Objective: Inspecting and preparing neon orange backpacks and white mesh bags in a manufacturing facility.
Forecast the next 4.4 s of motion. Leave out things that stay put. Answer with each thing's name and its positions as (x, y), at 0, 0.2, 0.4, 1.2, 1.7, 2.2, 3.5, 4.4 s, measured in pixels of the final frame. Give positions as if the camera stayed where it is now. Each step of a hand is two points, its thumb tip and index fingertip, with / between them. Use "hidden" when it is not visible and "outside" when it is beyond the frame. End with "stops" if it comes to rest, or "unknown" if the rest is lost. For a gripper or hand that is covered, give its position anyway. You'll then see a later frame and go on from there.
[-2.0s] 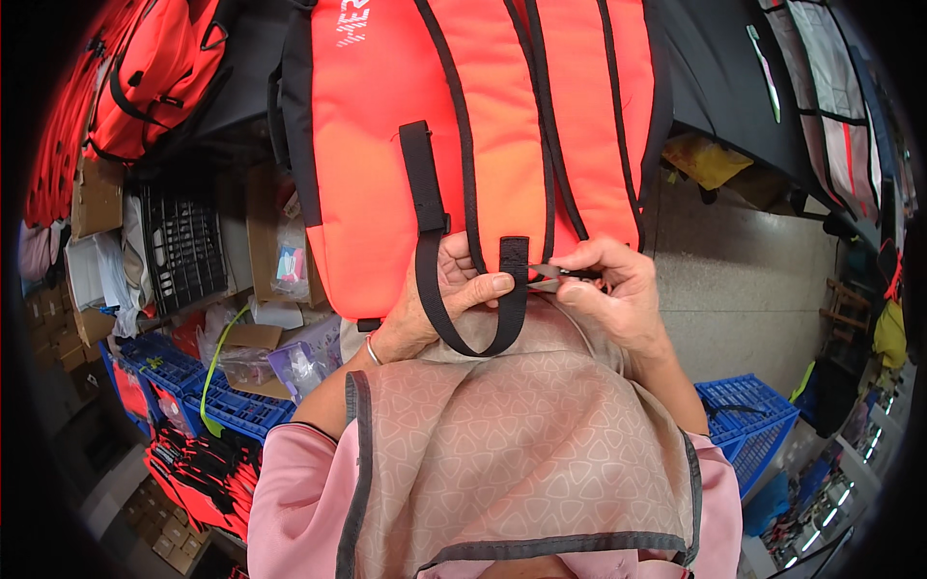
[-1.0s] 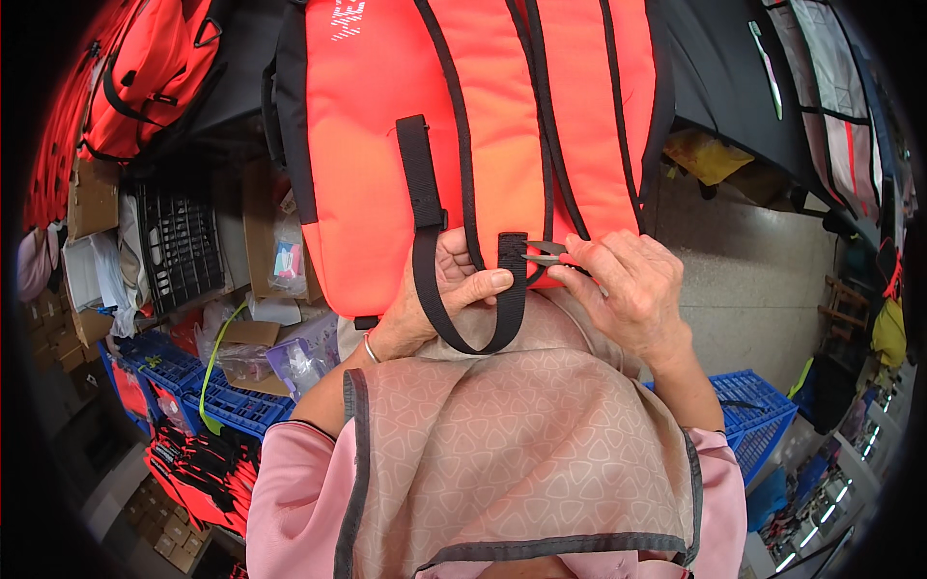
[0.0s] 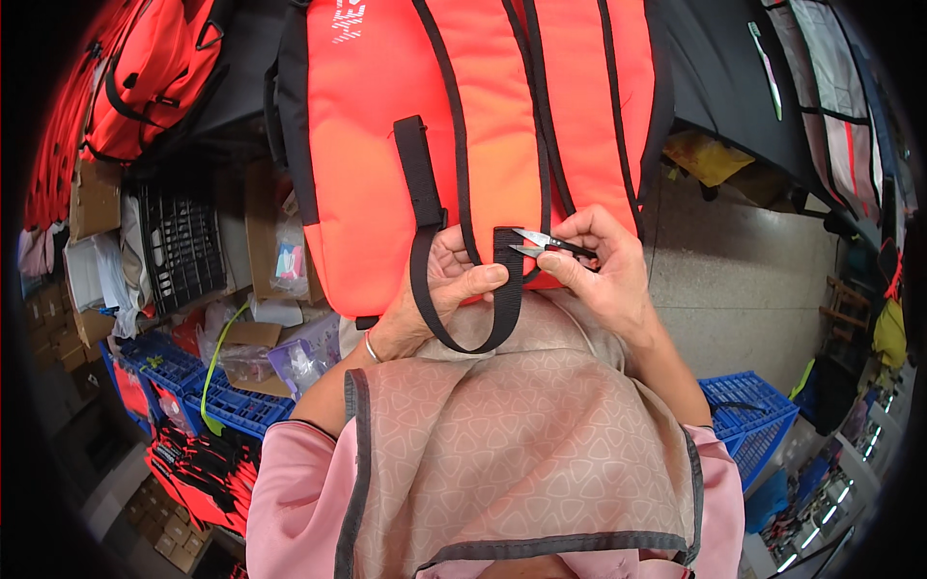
black thread snips with orange cord: (550, 245) (570, 242) (597, 234) (637, 230) (546, 250) (572, 262) (532, 241) (580, 251)
right hand: (540, 260)/(554, 239) (582, 244)/(564, 241) (579, 256)/(578, 228) (602, 238)/(603, 240) (536, 254)/(544, 238) (549, 264)/(552, 243) (530, 252)/(534, 243) (569, 266)/(587, 237)

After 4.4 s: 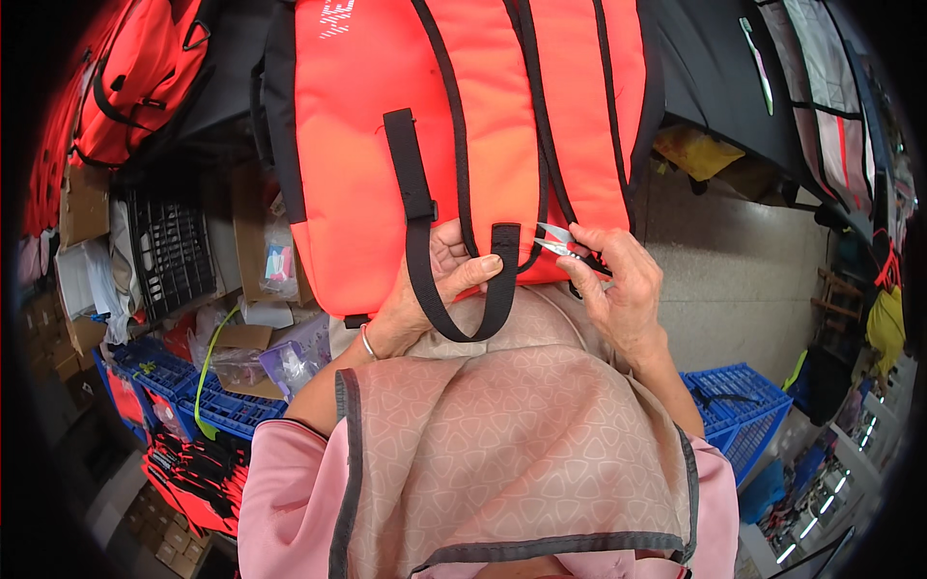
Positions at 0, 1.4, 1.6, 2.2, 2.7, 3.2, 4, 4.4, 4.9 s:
neon orange HERO backpack: (465, 111) (464, 113) (465, 112) (465, 127) (469, 98) (474, 87) (470, 82) (470, 83) (460, 80)
black thread snips with orange cord: (571, 248) (548, 252) (551, 250) (516, 292) (645, 238) (569, 101) (578, 117) (564, 184) (632, 170)
left hand: (502, 259)/(504, 227) (500, 258)/(505, 227) (497, 258)/(504, 230) (401, 178)/(444, 157) (519, 187)/(544, 170) (525, 184)/(515, 158) (507, 191)/(505, 158) (515, 191)/(517, 163) (491, 236)/(490, 194)
right hand: (560, 263)/(577, 233) (551, 266)/(563, 246) (554, 262)/(565, 244) (523, 292)/(505, 262) (591, 240)/(609, 211) (539, 108)/(537, 129) (580, 114)/(565, 110) (551, 194)/(573, 181) (604, 167)/(611, 155)

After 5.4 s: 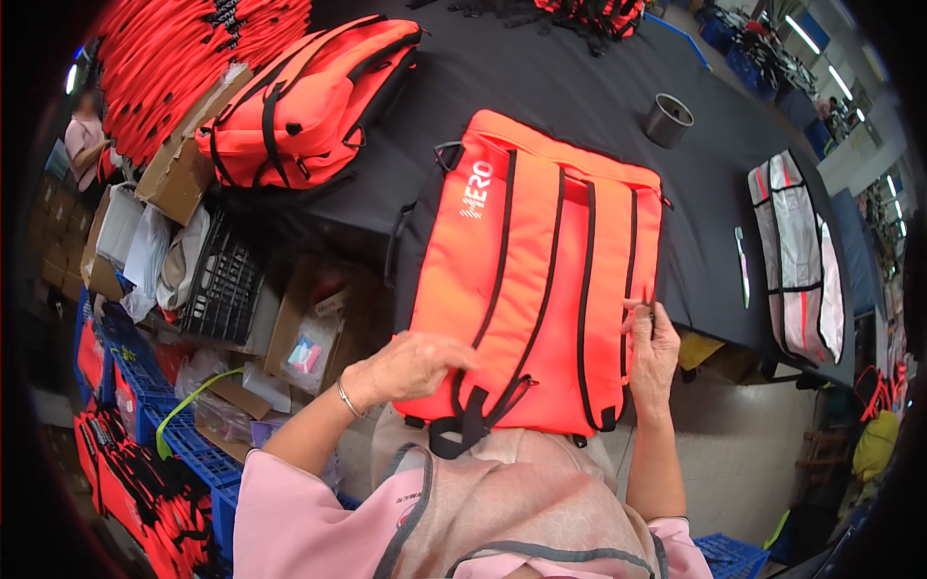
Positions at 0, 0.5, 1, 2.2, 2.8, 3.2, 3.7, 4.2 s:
neon orange HERO backpack: (536, 275) (522, 273) (524, 288) (523, 287) (507, 297) (507, 291) (507, 290) (514, 284)
black thread snips with orange cord: (650, 313) (634, 213) (617, 217) (624, 219) (403, 254) (432, 238) (438, 236) (446, 315)
left hand: (442, 365)/(478, 360) (571, 196)/(558, 158) (487, 264)/(478, 230) (437, 286)/(417, 248) (436, 370)/(426, 332) (444, 362)/(419, 347) (432, 338)/(393, 307) (409, 327)/(429, 327)
right hand: (641, 304)/(626, 305) (619, 196)/(614, 202) (606, 209)/(612, 200) (611, 203)/(610, 205) (405, 254)/(400, 232) (416, 244)/(435, 236) (420, 244)/(420, 196) (441, 312)/(420, 281)

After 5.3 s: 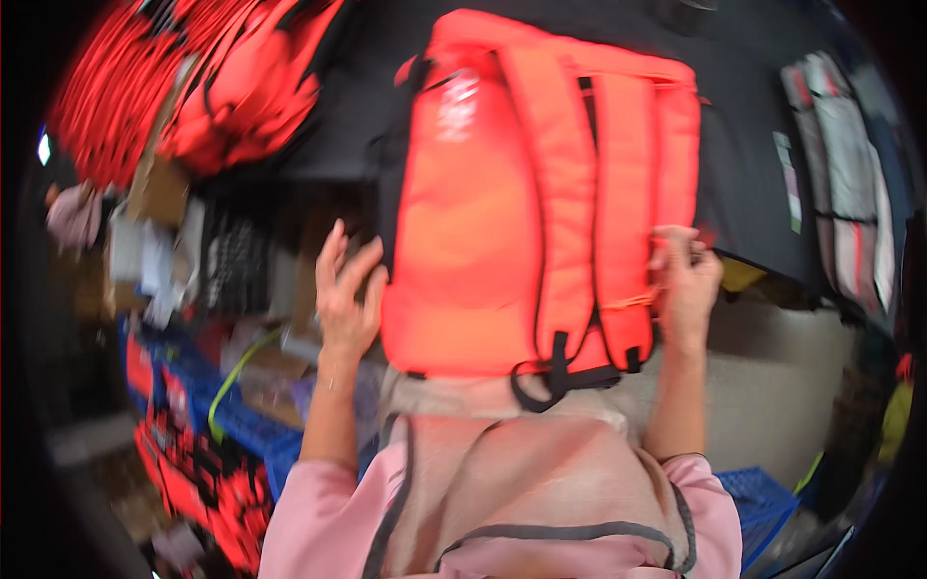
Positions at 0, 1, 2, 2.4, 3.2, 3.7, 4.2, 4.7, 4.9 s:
neon orange HERO backpack: (533, 203) (494, 192) (492, 201) (508, 204) (505, 193) (501, 196) (509, 184) (536, 186) (536, 186)
black thread snips with orange cord: (695, 249) (729, 126) stops
white and green toothbrush: (789, 181) (778, 169) (763, 83) (705, 3) outside (725, 34) (752, 128) (711, 142) (706, 139)
left hand: (363, 273)/(360, 250) (338, 240)/(341, 255) (350, 250)/(359, 262) (361, 265)/(363, 266) (372, 270)/(370, 275) (338, 215)/(325, 218) (365, 148)/(362, 160) (600, 80)/(593, 50) (627, 105)/(603, 47)
right hand: (666, 226)/(651, 230) (747, 157)/(766, 148) (756, 105)/(762, 102) (717, 15)/(720, 16) outside (706, 42)/(705, 43) (713, 140)/(712, 138) (715, 184)/(702, 170) (709, 179)/(696, 166)

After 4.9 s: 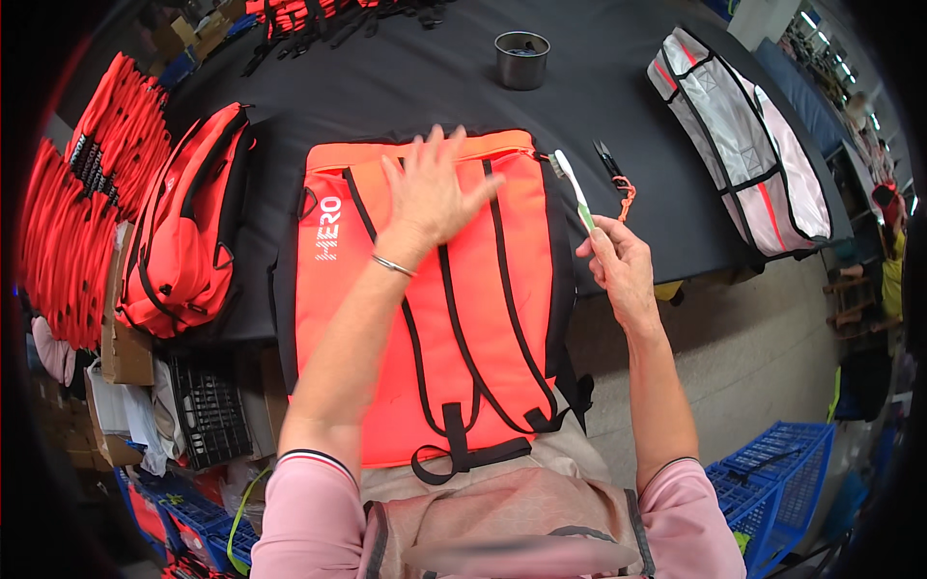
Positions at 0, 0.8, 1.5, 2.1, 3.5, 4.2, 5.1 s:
neon orange HERO backpack: (427, 301) (455, 296) (391, 301) (396, 303) hidden (391, 300) (391, 301)
white and green toothbrush: (578, 195) (542, 190) (544, 294) (504, 181) (560, 266) (571, 278) (523, 250)
left hand: (495, 193)/(462, 143) (310, 371)/(287, 356) (270, 232)/(268, 205) (488, 292)/(483, 235) unknown
right hand: (594, 231)/(581, 221) (525, 222)/(546, 210) (535, 322)/(544, 320) (515, 228)/(539, 201) (599, 277)/(581, 266) (619, 292)/(600, 275) (566, 276)/(543, 243)

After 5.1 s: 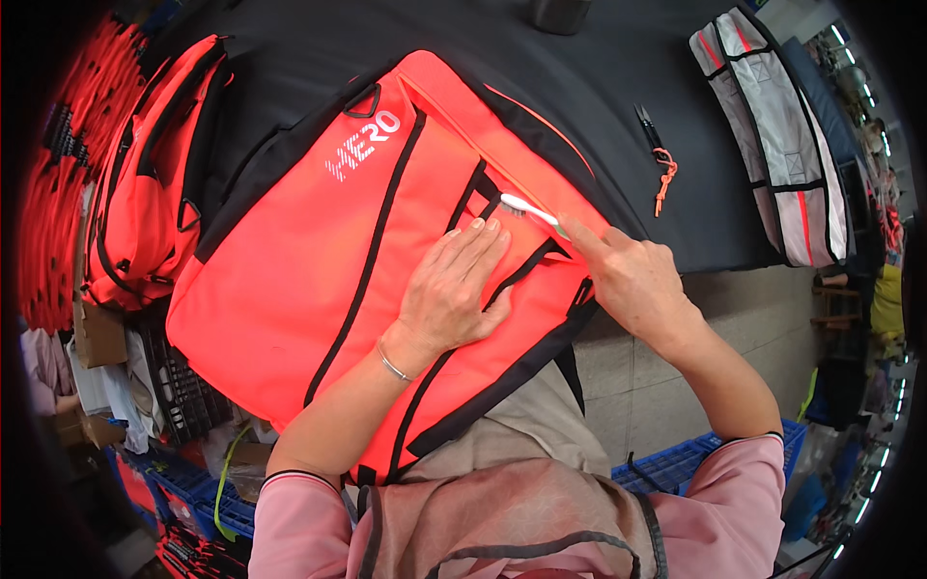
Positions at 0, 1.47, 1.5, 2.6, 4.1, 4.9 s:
white and green toothbrush: (547, 219) (454, 146) (449, 132) (495, 172) (545, 207) (704, 188)
left hand: (498, 286)/(505, 234) (426, 223)/(441, 169) (428, 222)/(443, 168) (428, 216)/(437, 170) (423, 213)/(431, 166) (429, 221)/(421, 171)
right hand: (594, 254)/(572, 214) (506, 185)/(479, 146) (495, 171)/(469, 131) (545, 201)/(527, 179) (595, 234)/(576, 208) (717, 220)/(712, 194)

